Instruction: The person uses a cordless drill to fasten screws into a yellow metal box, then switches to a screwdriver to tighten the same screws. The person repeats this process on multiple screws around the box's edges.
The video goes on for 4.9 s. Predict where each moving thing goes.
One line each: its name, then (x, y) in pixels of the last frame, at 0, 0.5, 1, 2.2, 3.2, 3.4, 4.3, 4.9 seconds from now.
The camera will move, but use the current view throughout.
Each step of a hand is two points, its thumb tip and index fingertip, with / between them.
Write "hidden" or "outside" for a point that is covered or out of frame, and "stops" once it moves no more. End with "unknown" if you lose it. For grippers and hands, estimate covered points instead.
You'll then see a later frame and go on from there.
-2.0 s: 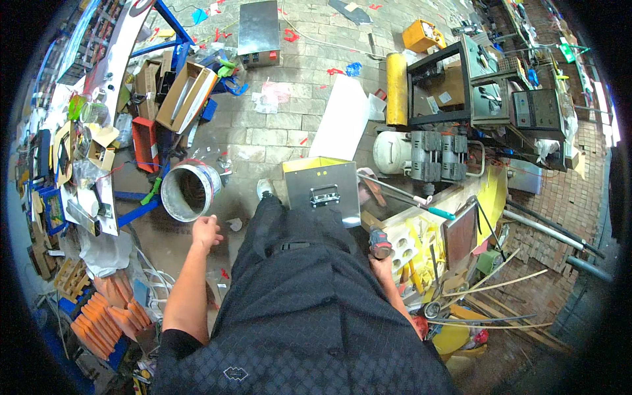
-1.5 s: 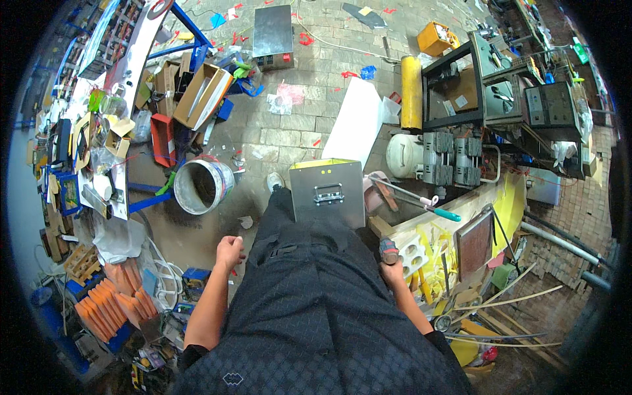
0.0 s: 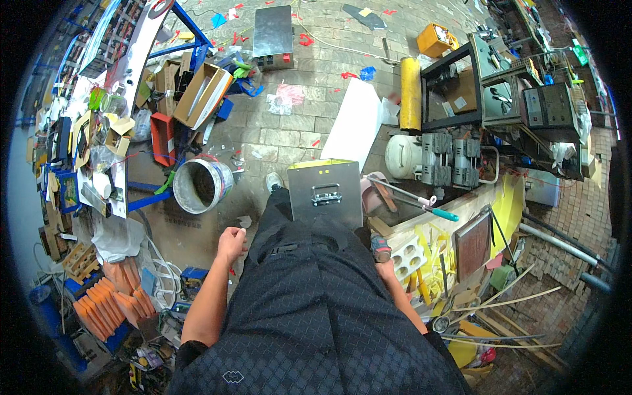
cordless drill: (381, 249) (384, 248) (379, 234) (344, 213) (356, 217) (355, 218) (352, 204) (356, 200)
left hand: (244, 230)/(242, 232) (242, 233)/(239, 236) (247, 228)/(243, 231) (321, 192)/(310, 215) (342, 197)/(339, 218) (339, 201)/(339, 214) (334, 185)/(338, 200) (338, 181)/(341, 195)
right hand: (374, 259)/(376, 258) (374, 256)/(377, 254) (369, 247)/(373, 238) (343, 221)/(351, 214) (340, 219)/(348, 213) (342, 219)/(348, 213) (342, 209)/(347, 200) (343, 206)/(350, 197)

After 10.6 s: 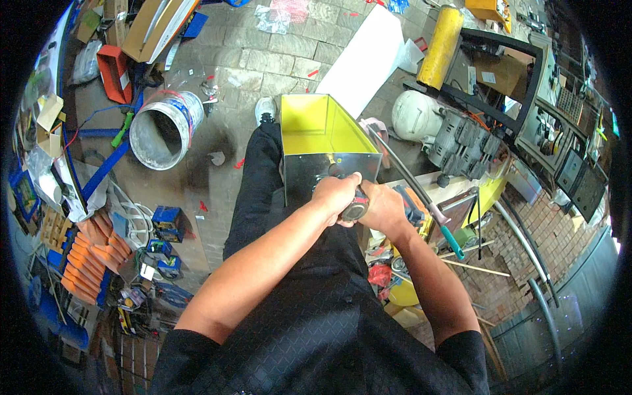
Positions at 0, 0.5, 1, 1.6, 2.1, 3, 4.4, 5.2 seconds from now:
cordless drill: (367, 204) (372, 204) (367, 191) (363, 204) (363, 220) (367, 227) (392, 275) (341, 285)
left hand: (359, 174)/(356, 191) (357, 175)/(356, 194) (350, 169)/(360, 187) (358, 179)/(358, 197) (353, 189)/(348, 209) (353, 181)/(345, 202) (236, 198)/(231, 199) (121, 139)/(128, 147)
right hand: (350, 207)/(365, 198) (355, 206)/(368, 196) (370, 200)/(375, 190) (357, 216)/(368, 202) (341, 223)/(353, 210) (336, 212)/(351, 201) (364, 253)/(370, 241) (327, 233)/(331, 233)

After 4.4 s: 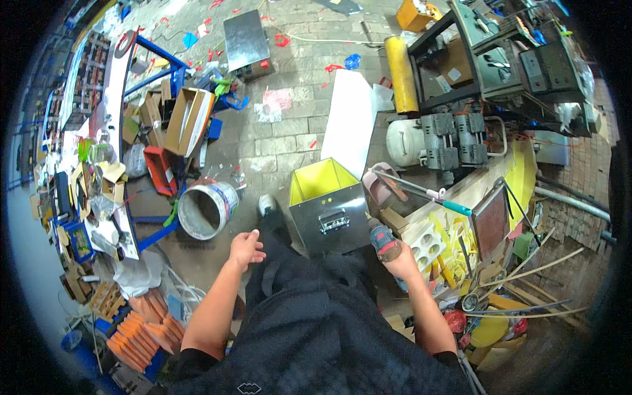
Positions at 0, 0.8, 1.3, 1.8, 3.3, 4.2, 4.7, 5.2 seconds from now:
cordless drill: (384, 242) (343, 269) (330, 255) (359, 124) (490, 36) stops
left hand: (256, 230)/(256, 237) (170, 205)/(176, 214) (204, 127)/(206, 127) (178, 125)/(175, 134) outside outside outside outside
right hand: (379, 255)/(384, 245) (337, 246)/(344, 247) (325, 243)/(333, 238) (340, 151)/(349, 150) (485, 59)/(483, 76) (437, 1)/(434, 0) outside unknown

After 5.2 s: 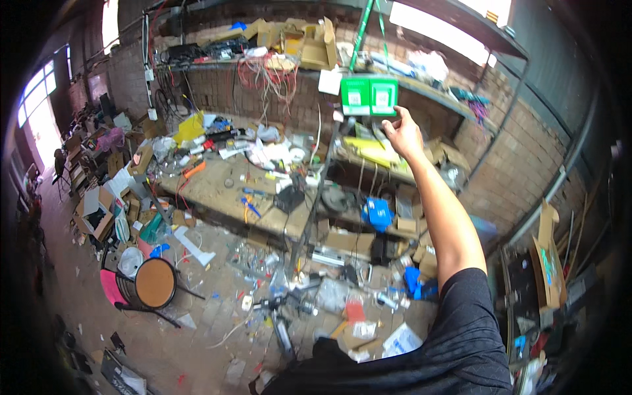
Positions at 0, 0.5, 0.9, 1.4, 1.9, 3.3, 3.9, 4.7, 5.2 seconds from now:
long screwdriver with red and black handle: hidden (372, 62) (393, 54) (419, 88) (387, 329) hidden hidden hidden hidden
left hand: (215, 394)/outside outside outside (221, 345)/(223, 350) (336, 292)/(345, 293) outside unknown
right hand: (383, 124)/(395, 109) (363, 65)/(370, 57) (392, 52)/(397, 51) (442, 113)/(446, 103) (420, 372)/(426, 363) unknown

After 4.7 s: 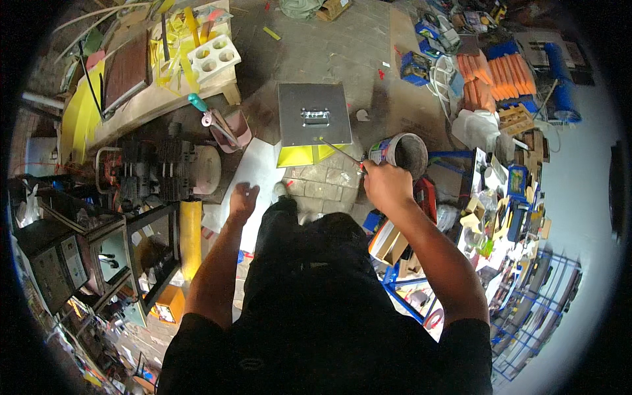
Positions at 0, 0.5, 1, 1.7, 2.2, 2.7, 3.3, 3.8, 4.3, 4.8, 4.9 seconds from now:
metal box with yellow interior: (314, 123) (313, 120) (321, 126) (320, 126) (321, 127) (323, 127) (321, 125) (318, 125) (323, 129) stops
long screwdriver with red and black handle: (354, 161) (337, 135) (332, 141) (336, 144) (344, 133) (337, 136) (340, 132) (343, 134) (349, 150) (337, 150) (337, 149)
left hand: (257, 188)/(248, 186) (287, 128)/(269, 134) (295, 118)/(284, 131) (295, 121)/(284, 129) (293, 122)/(283, 129) (296, 120)/(286, 129) (294, 119)/(284, 127) (294, 121)/(283, 127) (292, 124)/(282, 130) (290, 130)/(280, 133) (290, 133)/(280, 136)
right hand: (369, 179)/(369, 168) (351, 140)/(347, 136) (339, 144)/(339, 138) (342, 144)/(346, 147) (355, 132)/(346, 128) (346, 133)/(338, 130) (348, 131)/(339, 129) (354, 132)/(345, 127) (347, 156)/(351, 159) (334, 157)/(342, 162) (336, 158)/(346, 163)

